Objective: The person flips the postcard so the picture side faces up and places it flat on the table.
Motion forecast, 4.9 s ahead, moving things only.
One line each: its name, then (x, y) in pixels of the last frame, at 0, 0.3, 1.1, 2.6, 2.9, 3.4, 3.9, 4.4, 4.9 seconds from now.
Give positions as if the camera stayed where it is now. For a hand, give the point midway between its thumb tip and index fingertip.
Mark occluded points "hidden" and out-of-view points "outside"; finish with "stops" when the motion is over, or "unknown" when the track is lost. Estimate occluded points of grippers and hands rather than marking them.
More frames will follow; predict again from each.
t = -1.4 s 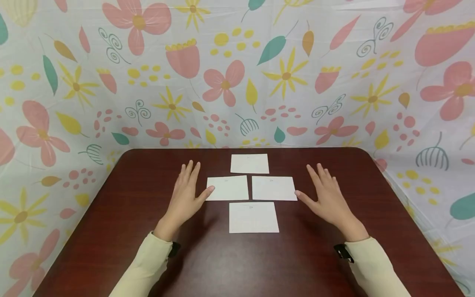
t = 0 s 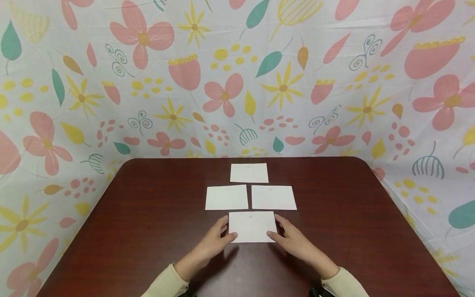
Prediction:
pink postcard with red characters: (252, 227) (253, 226) (254, 226) (252, 209) (252, 212) (253, 214) (254, 220) (253, 230) (253, 229)
left hand: (239, 225) (241, 225) (239, 220) (234, 208) (235, 208) (235, 211) (236, 218) (238, 226) (239, 226)
right hand: (279, 223) (277, 225) (283, 219) (287, 208) (287, 210) (285, 211) (286, 217) (283, 227) (282, 227)

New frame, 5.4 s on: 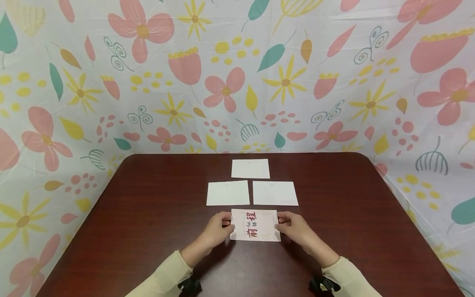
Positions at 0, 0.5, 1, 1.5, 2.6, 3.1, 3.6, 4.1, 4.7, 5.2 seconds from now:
white postcard with small green text: (228, 193) (228, 193) (228, 193) (228, 193) (225, 186) (223, 181) (226, 182) (225, 182) (225, 185) (226, 192)
left hand: (241, 222) (226, 201) (215, 193) (215, 192) (211, 188) (210, 181) (213, 185) (212, 184) (212, 185) (215, 190)
right hand: (283, 221) (275, 201) (260, 184) (255, 184) (255, 180) (255, 177) (257, 178) (255, 181) (255, 183) (256, 190)

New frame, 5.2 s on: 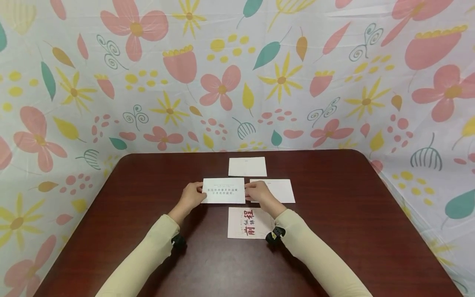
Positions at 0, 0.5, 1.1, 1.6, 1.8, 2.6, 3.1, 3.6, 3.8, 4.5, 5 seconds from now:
pale blue postcard with dark text: (272, 191) (272, 191) (272, 191) (272, 191) (272, 191) (272, 191) (271, 191) (272, 189) (272, 188) (271, 177) (269, 178)
left hand: (212, 189) (212, 191) (211, 192) (216, 189) (223, 184) (253, 186) (258, 190) (256, 187) (256, 185) (257, 177) (256, 175)
right hand: (253, 189) (252, 189) (251, 190) (254, 186) (258, 182) (294, 183) (297, 186) (300, 184) (301, 181) (303, 169) (302, 173)

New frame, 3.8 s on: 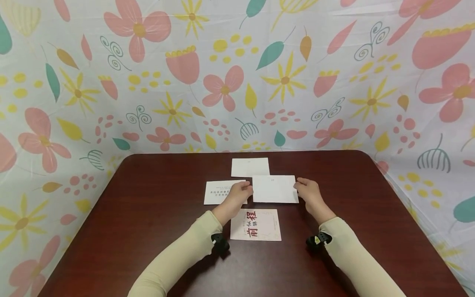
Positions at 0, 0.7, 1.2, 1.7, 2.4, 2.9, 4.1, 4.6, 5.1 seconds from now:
pale blue postcard with dark text: (275, 189) (274, 178) (272, 179) (273, 180) (274, 184) (276, 190) stops
left hand: (259, 186) (260, 178) (259, 176) (259, 179) (261, 189) (265, 196) (248, 174) (236, 163) (237, 166)
right hand: (304, 182) (307, 170) (306, 175) (304, 178) (304, 185) (305, 191) (292, 173) (284, 163) (276, 162)

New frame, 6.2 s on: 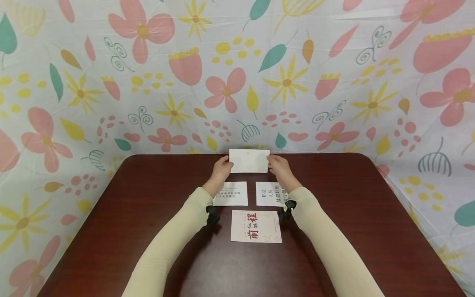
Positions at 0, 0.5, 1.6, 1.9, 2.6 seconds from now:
left hand: (238, 159) (239, 157) (241, 165) (239, 164) (242, 168)
right hand: (277, 156) (281, 155) (281, 162) (278, 162) (278, 167)

